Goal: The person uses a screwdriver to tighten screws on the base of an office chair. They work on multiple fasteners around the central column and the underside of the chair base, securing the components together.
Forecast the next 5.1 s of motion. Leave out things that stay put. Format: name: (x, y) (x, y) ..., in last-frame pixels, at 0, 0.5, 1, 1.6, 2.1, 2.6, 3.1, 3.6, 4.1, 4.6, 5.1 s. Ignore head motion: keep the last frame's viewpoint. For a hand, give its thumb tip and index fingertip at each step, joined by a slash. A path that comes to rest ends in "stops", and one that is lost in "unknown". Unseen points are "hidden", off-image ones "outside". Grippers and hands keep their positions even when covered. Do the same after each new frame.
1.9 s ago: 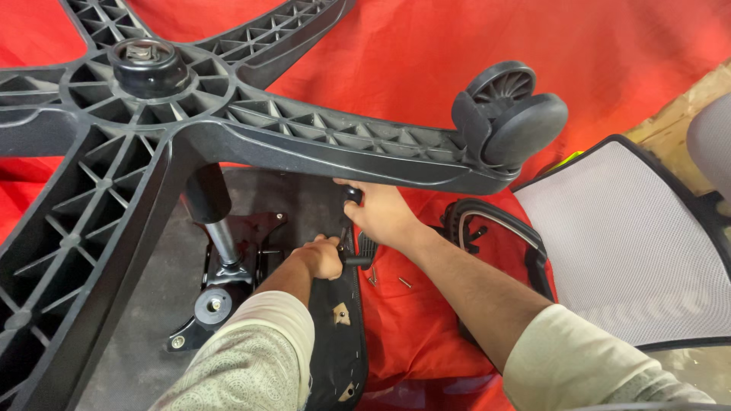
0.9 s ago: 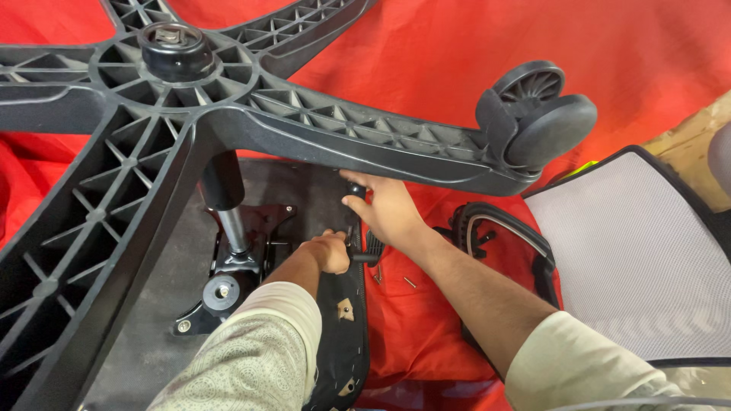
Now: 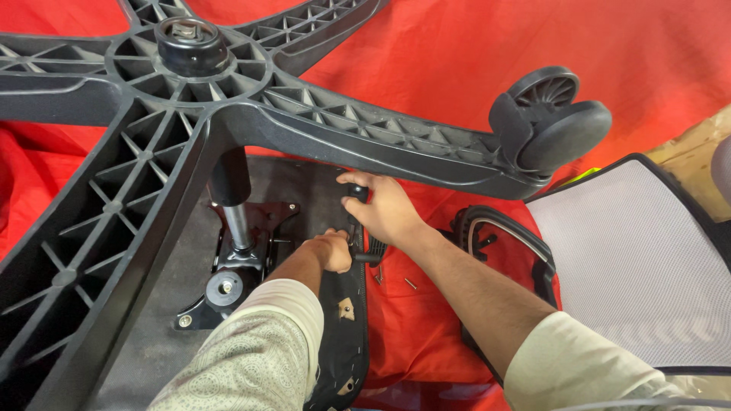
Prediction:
black-handled screwdriver: (356, 202) (357, 201) (359, 199) (360, 198) (361, 198) (360, 196) (363, 194) (366, 184) (369, 184) (367, 189) (370, 192)
left hand: (340, 271)/(344, 236) (340, 272)/(344, 240) (341, 270)/(342, 241) (340, 271)/(344, 240) (342, 270)/(346, 236) (345, 260)/(345, 232) (363, 215)/(373, 185) (373, 204)/(355, 192) (375, 209)/(359, 193) (364, 209)/(357, 197) (369, 211)/(355, 209)
right hand: (345, 202)/(338, 178) (353, 200)/(344, 175) (356, 199)/(351, 175) (354, 196)/(348, 168) (350, 199)/(348, 177) (350, 194)/(349, 174) (364, 192)/(351, 163) (365, 178)/(364, 150) (368, 187)/(369, 151) (362, 185)/(357, 163) (361, 194)/(359, 171)

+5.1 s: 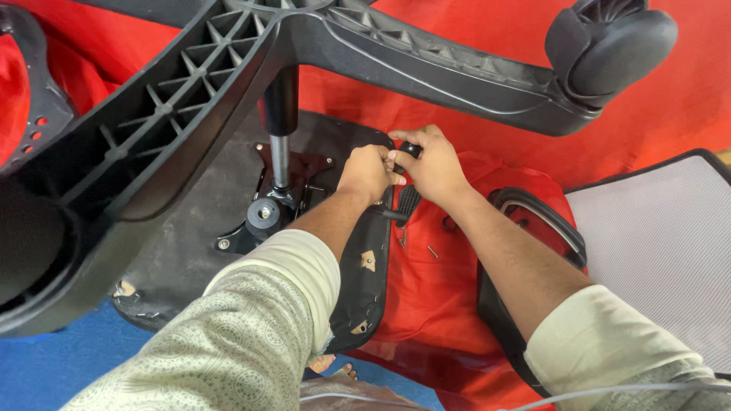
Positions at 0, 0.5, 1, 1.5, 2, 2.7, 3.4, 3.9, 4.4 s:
black-handled screwdriver: (403, 161) (397, 164) (394, 165) (396, 160) (400, 165) (400, 167) (398, 172) stops
left hand: (400, 181)/(386, 177) (397, 173)/(397, 163) (394, 174)/(389, 175) (396, 183)/(395, 172) (373, 207)/(373, 188) (373, 228)/(372, 186) (373, 235)/(375, 223) (375, 238)/(365, 218) (375, 238)/(365, 219)
right hand: (394, 161)/(395, 139) (386, 167)/(390, 136) (388, 163)/(390, 128) (395, 158)/(394, 129) (408, 155)/(405, 131) (389, 159)/(395, 138) (393, 161)/(397, 146) (391, 158)/(396, 138) (394, 163)/(391, 135)

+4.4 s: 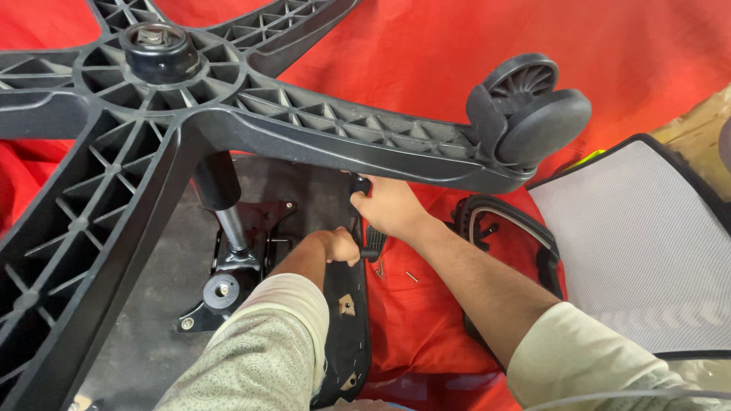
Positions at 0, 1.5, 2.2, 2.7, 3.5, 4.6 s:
left hand: (353, 263)/(341, 244) (353, 266)/(342, 241) (352, 267)/(346, 238) (353, 266)/(342, 240) (347, 264)/(343, 239) (352, 214)/(361, 193)
right hand: (353, 196)/(346, 167) (351, 192)/(351, 176) (351, 194)/(352, 173) (352, 198)/(353, 181) (358, 191)/(355, 170) (352, 188)/(349, 162)

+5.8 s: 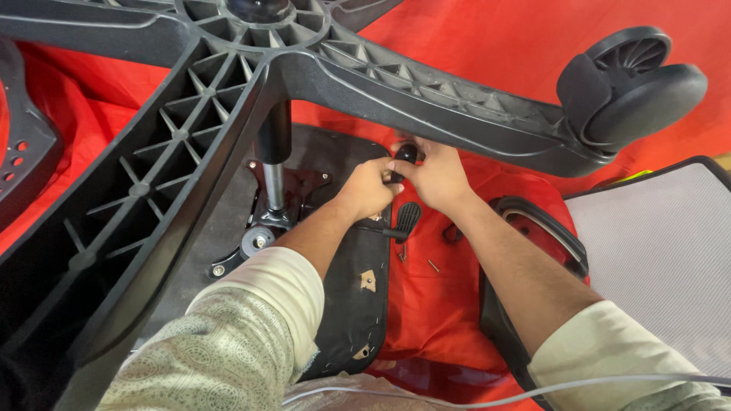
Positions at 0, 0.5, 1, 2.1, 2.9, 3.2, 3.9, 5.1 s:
black-handled screwdriver: (400, 167) (398, 168) (394, 168) (404, 173) (400, 170) (400, 172) (390, 182) (390, 179)
left hand: (401, 188)/(402, 173) (403, 195)/(395, 173) (392, 198)/(380, 190) (398, 192)/(393, 182) (387, 188)/(391, 177) (383, 193)/(390, 172) (368, 216)/(368, 185) (370, 242)/(370, 220)
right hand: (391, 163)/(395, 136) (390, 162)/(397, 132) (386, 163)/(393, 135) (397, 170)/(400, 145) (400, 166)/(398, 134) (400, 170)/(399, 140) (391, 176)/(390, 148) (381, 173)/(381, 144)

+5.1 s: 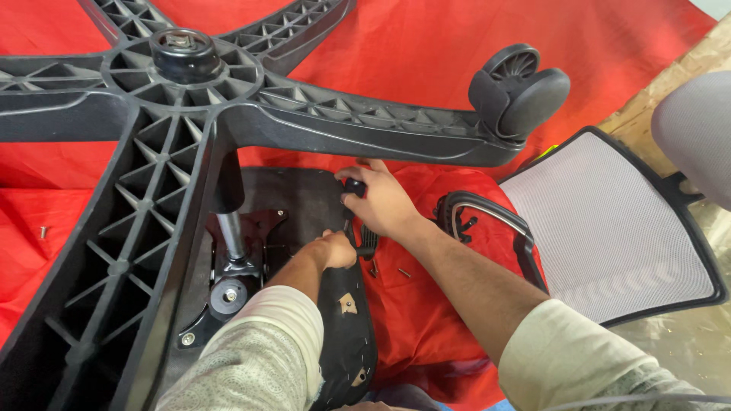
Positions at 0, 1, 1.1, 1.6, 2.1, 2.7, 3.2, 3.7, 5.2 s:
left hand: (346, 264)/(341, 242) (345, 264)/(332, 246) (345, 263)/(332, 245) (343, 263)/(332, 249) (344, 264)/(336, 243) (343, 263)/(333, 245) (342, 265)/(339, 242) (343, 263)/(336, 244) (342, 265)/(336, 259)
right hand: (344, 198)/(338, 171) (354, 198)/(344, 171) (348, 197)/(342, 171) (354, 193)/(345, 170) (351, 195)/(354, 178) (344, 191)/(351, 179) (343, 194)/(342, 183) (342, 196)/(340, 180) (352, 187)/(352, 171)

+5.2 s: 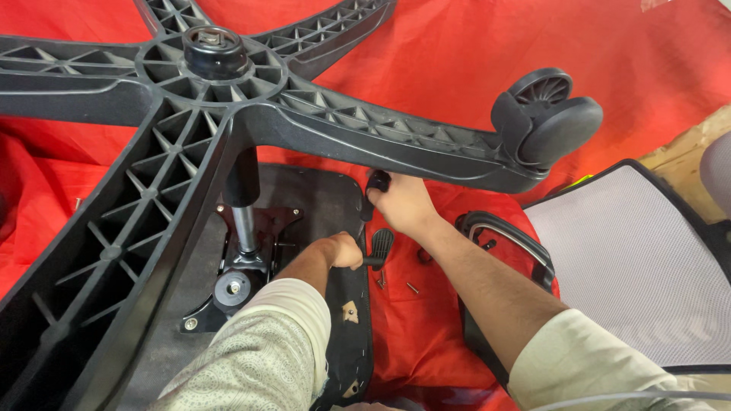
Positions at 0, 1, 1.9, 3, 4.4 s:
left hand: (353, 267)/(349, 260) (356, 268)/(349, 255) (355, 268)/(349, 244) (354, 270)/(349, 257) (352, 271)/(348, 265)
right hand: (371, 191)/(372, 175) (365, 191)/(371, 173) (364, 192)/(363, 161) (369, 195)/(372, 181) (357, 190)/(362, 183)

